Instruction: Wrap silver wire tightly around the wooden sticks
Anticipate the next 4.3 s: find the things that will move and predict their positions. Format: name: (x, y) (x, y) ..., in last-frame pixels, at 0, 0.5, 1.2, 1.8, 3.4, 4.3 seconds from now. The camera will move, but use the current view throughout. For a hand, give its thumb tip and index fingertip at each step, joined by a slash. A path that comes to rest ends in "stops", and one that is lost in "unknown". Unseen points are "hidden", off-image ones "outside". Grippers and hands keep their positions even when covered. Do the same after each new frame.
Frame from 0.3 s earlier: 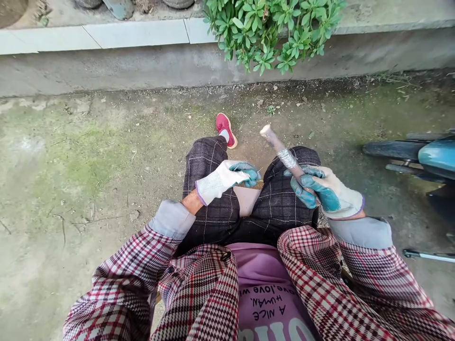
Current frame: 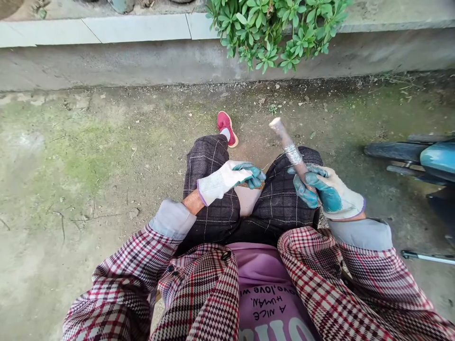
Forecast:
wooden stick wrapped with silver wire: (293, 154) (294, 155) (295, 154) (299, 150) (278, 167) (274, 167)
left hand: (264, 176)/(260, 180) (262, 176)/(261, 179) (261, 174)/(262, 172) (254, 170)/(257, 165) unknown
right hand: (301, 177)/(293, 176) (304, 176)/(294, 173) (303, 176)/(293, 174) (305, 175)/(302, 178) (293, 187)/(293, 185) (291, 186)/(291, 183)

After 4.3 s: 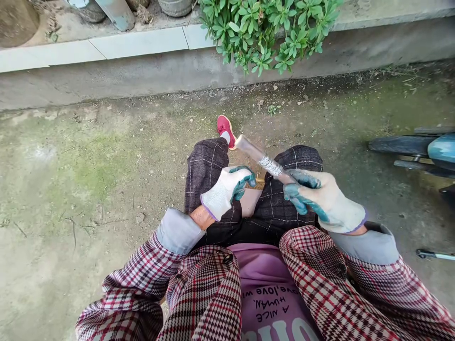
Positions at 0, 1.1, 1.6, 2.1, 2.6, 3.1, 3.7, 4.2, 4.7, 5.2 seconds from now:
wooden stick wrapped with silver wire: (270, 167) (284, 155) (281, 162) (276, 169) (271, 175) (265, 169) (261, 206) (274, 165) (276, 165) (286, 157)
right hand: (287, 185)/(288, 182) (295, 175)/(288, 175) (289, 179)/(285, 181) unknown

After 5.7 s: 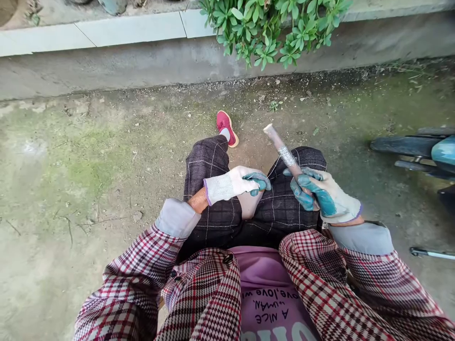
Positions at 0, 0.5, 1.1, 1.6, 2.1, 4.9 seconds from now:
wooden stick wrapped with silver wire: (287, 156) (270, 190) (284, 172) (272, 180) (273, 190) hidden
right hand: (296, 178)/(289, 177) (284, 200)/(278, 196) (296, 193)/(286, 192) (286, 191)/(284, 191) (293, 205)/(286, 204) unknown

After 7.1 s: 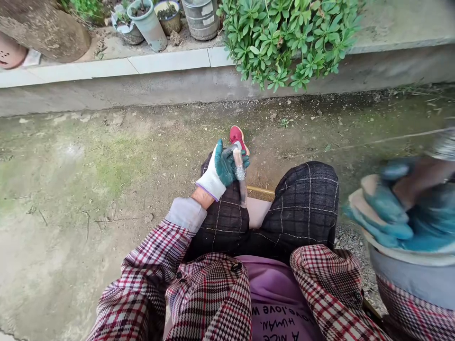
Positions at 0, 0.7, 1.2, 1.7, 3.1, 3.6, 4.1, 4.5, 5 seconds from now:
wooden stick wrapped with silver wire: (441, 156) (319, 155) (304, 146) (275, 193) (278, 184) (282, 174) (276, 202) (277, 185) (276, 177)
left hand: (219, 139)/(238, 145) (282, 171)/(289, 155) (281, 184)/(280, 186) (263, 185)/(263, 186) (258, 185)/(255, 183) (274, 193)/(277, 193) (264, 198)/(264, 200) (272, 194)/(279, 193) (278, 194)/(281, 190)
right hand: (422, 181)/(367, 192) (326, 193)/(307, 195) (310, 174)/(304, 178) (295, 205)/(289, 210) (295, 196)/(295, 199) (298, 192)/(296, 194) (287, 211)/(284, 213) (292, 196)/(289, 196) (288, 191)/(288, 191)

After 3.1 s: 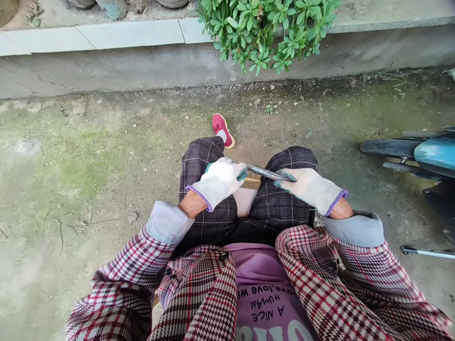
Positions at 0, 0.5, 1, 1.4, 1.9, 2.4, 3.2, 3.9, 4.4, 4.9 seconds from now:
wooden stick wrapped with silver wire: (263, 172) (266, 162) (261, 190) (261, 173) (260, 165) (272, 152) (266, 156) (278, 145) (265, 187) (265, 182)
left hand: (243, 175)/(240, 173) (259, 181)/(262, 181) (250, 187)/(249, 189) (257, 182)/(264, 181) (263, 183)/(265, 178) (265, 183)/(273, 184) (257, 195)/(257, 192) (265, 184)/(252, 186) (256, 183)/(252, 184) (252, 189)/(251, 189)
right hand: (279, 182)/(280, 185) (282, 179)/(280, 181) (272, 198)/(270, 199) (276, 183)/(273, 183) (272, 178)/(272, 179) (280, 169)/(280, 170) (277, 174)/(276, 172) (287, 166)/(282, 165) (284, 201)/(278, 200) (276, 190)/(276, 191)

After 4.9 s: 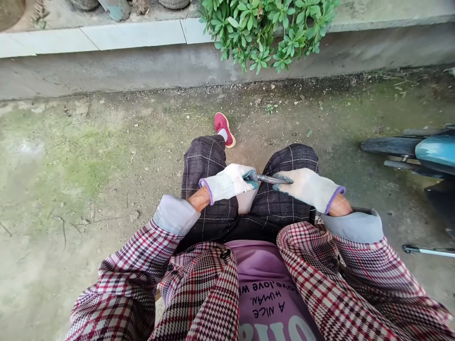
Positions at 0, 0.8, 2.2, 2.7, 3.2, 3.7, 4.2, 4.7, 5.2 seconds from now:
wooden stick wrapped with silver wire: (266, 179) (256, 186) (272, 164) (261, 173) (256, 197) (264, 182) (264, 176) (261, 176) (265, 172)
left hand: (253, 186)/(252, 185) (254, 184)/(253, 181) (259, 186)/(261, 185) (252, 177)/(251, 181) (247, 177)/(247, 181) (254, 178)/(261, 177) (258, 191)/(267, 189) (254, 185)/(256, 187) (251, 180)/(256, 181)
right hand: (277, 187)/(276, 188) (275, 198)/(273, 196) (282, 176)/(282, 177) (278, 185)/(277, 185) (275, 203)/(270, 201) (276, 191)/(273, 191) (279, 185)/(274, 184) (278, 191)/(274, 190) (279, 182)/(277, 183)

